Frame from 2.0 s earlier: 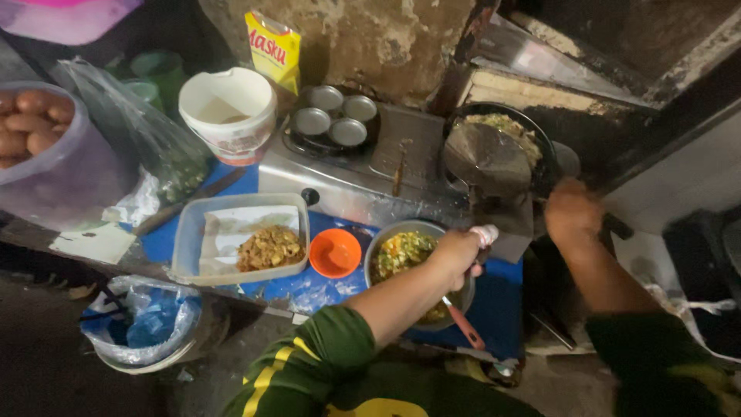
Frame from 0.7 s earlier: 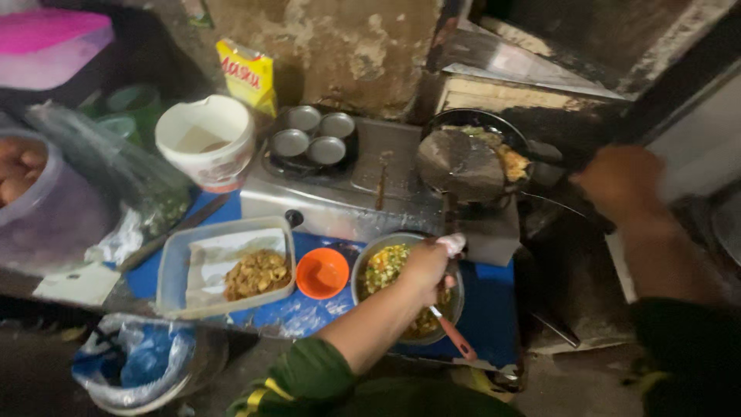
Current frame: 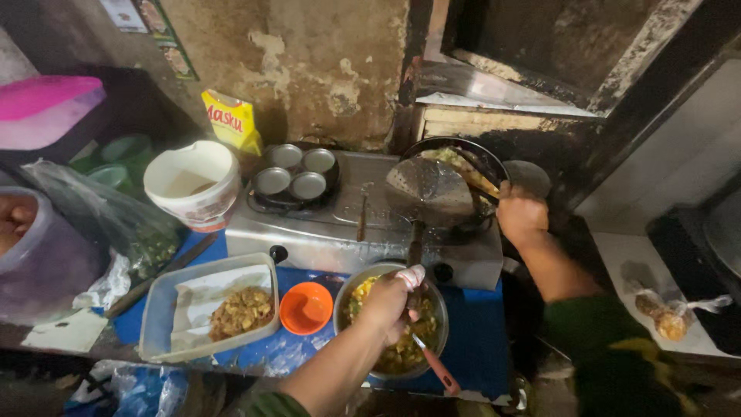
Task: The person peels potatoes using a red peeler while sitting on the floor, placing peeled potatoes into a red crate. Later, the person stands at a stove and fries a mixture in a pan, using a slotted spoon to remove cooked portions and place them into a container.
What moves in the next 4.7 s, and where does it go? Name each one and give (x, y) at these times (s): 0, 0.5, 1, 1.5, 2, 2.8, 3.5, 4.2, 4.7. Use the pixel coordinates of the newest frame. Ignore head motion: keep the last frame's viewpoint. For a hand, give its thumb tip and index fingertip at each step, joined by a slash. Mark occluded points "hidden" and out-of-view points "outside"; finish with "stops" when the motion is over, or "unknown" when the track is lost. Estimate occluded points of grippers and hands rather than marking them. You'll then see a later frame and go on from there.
metal slotted skimmer with wooden handle: (425, 206) (423, 211) (417, 206) (417, 204) (412, 189) (408, 179) (403, 171) (402, 173) (378, 173)
black tongs: (484, 188) (500, 173) (514, 191) (536, 213) (528, 201) (482, 200) (484, 204) (509, 205) (507, 214)
golden fried fritter: (461, 168) (466, 169) (468, 173) (468, 173) (471, 195) (460, 202) (455, 200) (458, 201) (460, 189)
left hand: (416, 277)/(420, 278) (418, 276)/(421, 280) (418, 274)/(422, 281) (414, 277)/(421, 276) (411, 255)/(416, 256) (410, 246)/(414, 247) (403, 239)/(408, 239) (401, 239)/(404, 244) (367, 232)/(369, 241)
right hand: (500, 205)/(508, 189) (511, 189)/(527, 193) (546, 198)/(576, 194) (550, 211)/(560, 221) (539, 213)/(563, 214) (487, 242)/(500, 208) (500, 230)/(520, 220) (518, 221)/(543, 209) (508, 234)/(539, 233)

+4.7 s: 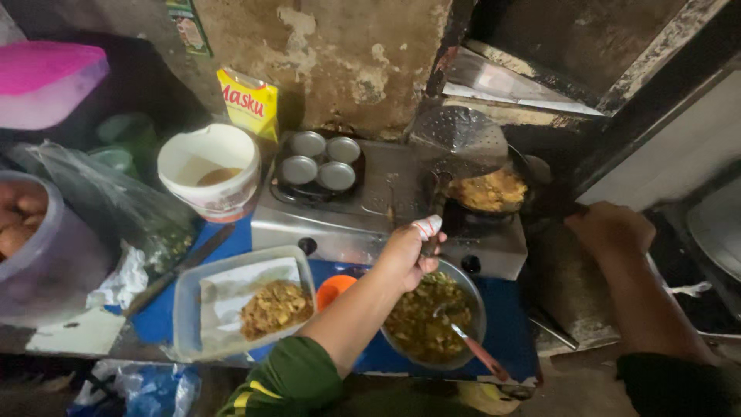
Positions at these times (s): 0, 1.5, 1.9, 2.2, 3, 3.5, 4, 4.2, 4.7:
metal slotted skimmer with wooden handle: (454, 159) (188, 150) (220, 168) stops
black tongs: (549, 203) (235, 167) (242, 175) stops
metal spoon with orange-pink handle: (472, 344) (472, 344) (472, 344) (472, 344) (472, 344) (473, 317) (487, 271) (504, 317) (471, 271)
left hand: (437, 219)/(436, 228) (166, 224)/(191, 222) (219, 210)/(223, 208) (225, 214)/(230, 213) (301, 262)/(312, 267) (409, 328)/(405, 324) (429, 344)/(423, 331) stops
right hand: (567, 223)/(596, 223) (196, 161)/(207, 137) (211, 236)/(224, 222) (211, 245)/(222, 230) (308, 259)/(311, 263) (479, 320)/(480, 323) (504, 287)/(498, 274) (512, 324)/(515, 322) (484, 289)/(482, 287)

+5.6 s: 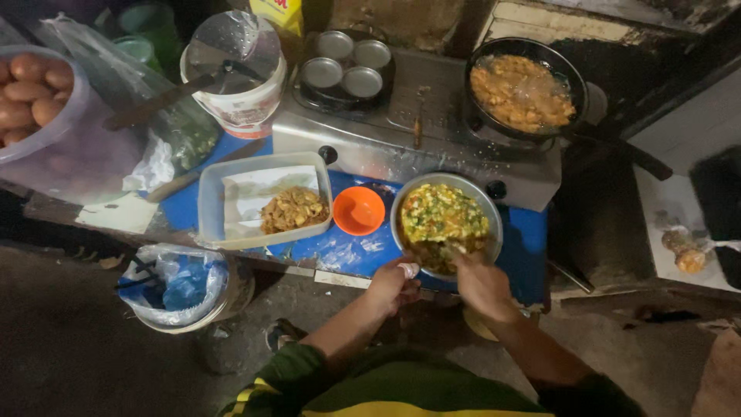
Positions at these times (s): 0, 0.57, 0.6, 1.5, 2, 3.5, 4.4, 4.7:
metal slotted skimmer with wooden handle: (225, 65) (225, 65) (225, 65) (229, 75) (238, 74) (484, 100) (467, 71) (469, 53)
black tongs: (247, 72) (247, 72) (247, 72) (245, 79) (257, 100) (583, 135) (578, 124) (545, 117)
metal spoon with orange-pink handle: (460, 255) (481, 233) (481, 236) hidden hidden (476, 270) stops
golden fried fritter: (521, 91) (521, 91) (521, 91) (521, 91) (521, 91) (540, 100) (527, 96) (517, 100)
left hand: (414, 268)/(415, 259) (389, 257)/(393, 249) (383, 255)/(388, 246) (109, 131)/(122, 130) (156, 121)/(171, 132) (468, 155)/(469, 160) (469, 139)/(474, 135) (470, 123)/(470, 121)
right hand: (464, 268)/(454, 249) (491, 248)/(488, 235) (492, 253)/(488, 239) (198, 74)/(217, 67) (219, 92)/(246, 77) (620, 145)/(636, 129) (610, 148)/(646, 146) (571, 146)/(600, 143)

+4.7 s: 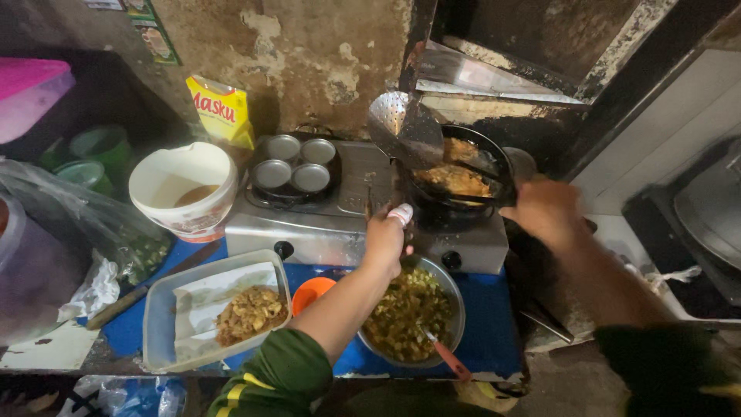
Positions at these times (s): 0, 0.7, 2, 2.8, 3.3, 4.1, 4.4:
metal slotted skimmer with wooden handle: (404, 144) (395, 139) (419, 152) (425, 147) (424, 142) (453, 164) (473, 155)
black tongs: (480, 188) (501, 148) (532, 153) (515, 206) (519, 184) (544, 146) (552, 144)
golden fried fritter: (456, 174) (459, 154) (470, 158) (478, 177) (487, 169) (500, 125) (507, 122)
left hand: (408, 210)/(409, 207) (398, 201)/(398, 202) (434, 191)/(431, 199) (426, 188)/(427, 190) (426, 186)/(426, 190) (450, 172)/(449, 175) (483, 168)/(484, 170)
right hand: (502, 215)/(526, 209) (519, 166)/(541, 154) (550, 178)/(576, 156) (517, 229)/(551, 231) (536, 202)/(565, 207) (565, 172)/(596, 156) (570, 168)/(601, 152)

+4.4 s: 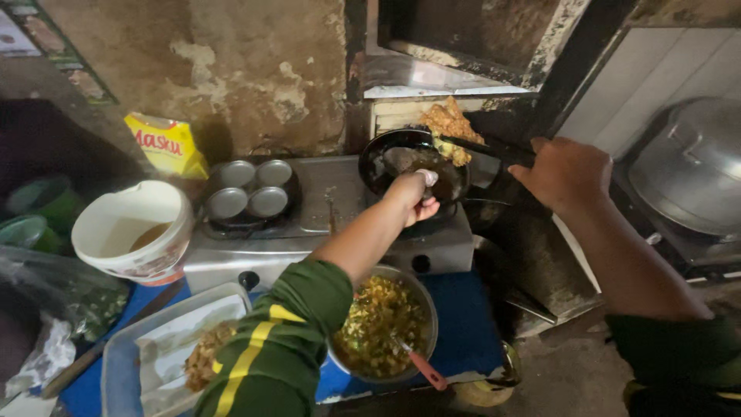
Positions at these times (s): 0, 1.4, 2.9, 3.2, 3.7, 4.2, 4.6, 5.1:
metal slotted skimmer with wooden handle: (420, 166) (426, 188) (400, 172) (420, 171) (422, 171) (414, 176) (400, 164) (405, 173)
black tongs: (491, 148) (487, 144) (464, 155) (466, 156) (473, 158) (458, 171) (472, 125) (472, 161)
golden fried fritter: (450, 127) (444, 126) (426, 142) (435, 141) (441, 138) (417, 165) (406, 155) (409, 162)
left hand: (432, 177)/(433, 179) (416, 212)/(420, 211) (385, 198)/(384, 202) (415, 195)/(414, 199) (403, 204)/(405, 205) (396, 202)/(396, 204) (372, 184)/(372, 187) (368, 182)/(369, 185)
right hand: (511, 172)/(539, 151) (505, 167)/(532, 137) (475, 175)/(496, 157) (485, 176)/(507, 157) (491, 176)/(512, 157) (484, 192)/(515, 183) (501, 160)/(527, 136) (494, 189)/(513, 165)

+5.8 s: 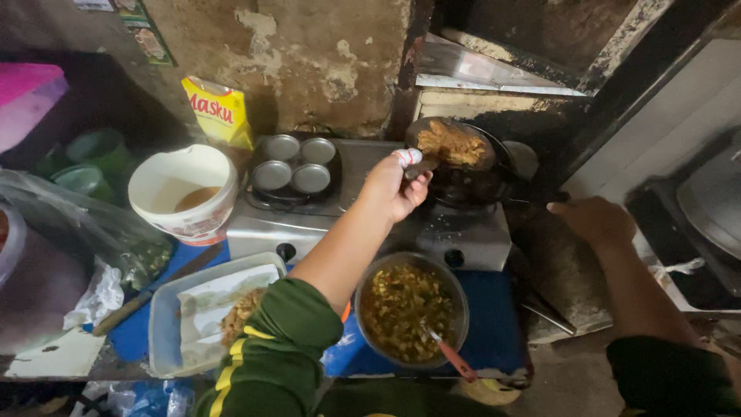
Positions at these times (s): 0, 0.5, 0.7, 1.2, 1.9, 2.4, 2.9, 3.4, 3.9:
metal slotted skimmer with wooden handle: (446, 152) (432, 145) (379, 132) (203, 163) (195, 192) (176, 183) stops
black tongs: (527, 195) (500, 209) (453, 184) (228, 182) (212, 178) stops
metal spoon with orange-pink handle: (447, 350) (447, 350) (447, 350) (447, 350) (447, 350) (447, 350) (451, 303) (477, 291) (468, 275)
small orange bowl: (345, 310) (345, 310) (345, 310) (345, 310) (345, 310) (345, 310) (345, 310) (338, 285) (332, 268)
golden fried fritter: (452, 142) (436, 133) (376, 117) (191, 147) (186, 169) (183, 163) stops
left hand: (415, 155)/(416, 160) (363, 160)/(369, 166) (274, 185)/(285, 188) (82, 251)/(113, 230) (108, 262)/(125, 255) (291, 295)/(300, 293) (332, 313)/(331, 315) (329, 312)/(329, 310) (325, 298)/(322, 291)
right hand: (552, 210)/(578, 211) (495, 199)/(499, 214) (440, 172)/(447, 191) (215, 191)/(237, 177) (282, 228)/(294, 205) (466, 344)/(441, 317) (457, 308)/(446, 310) (489, 279)/(482, 282) (481, 283)/(476, 275)

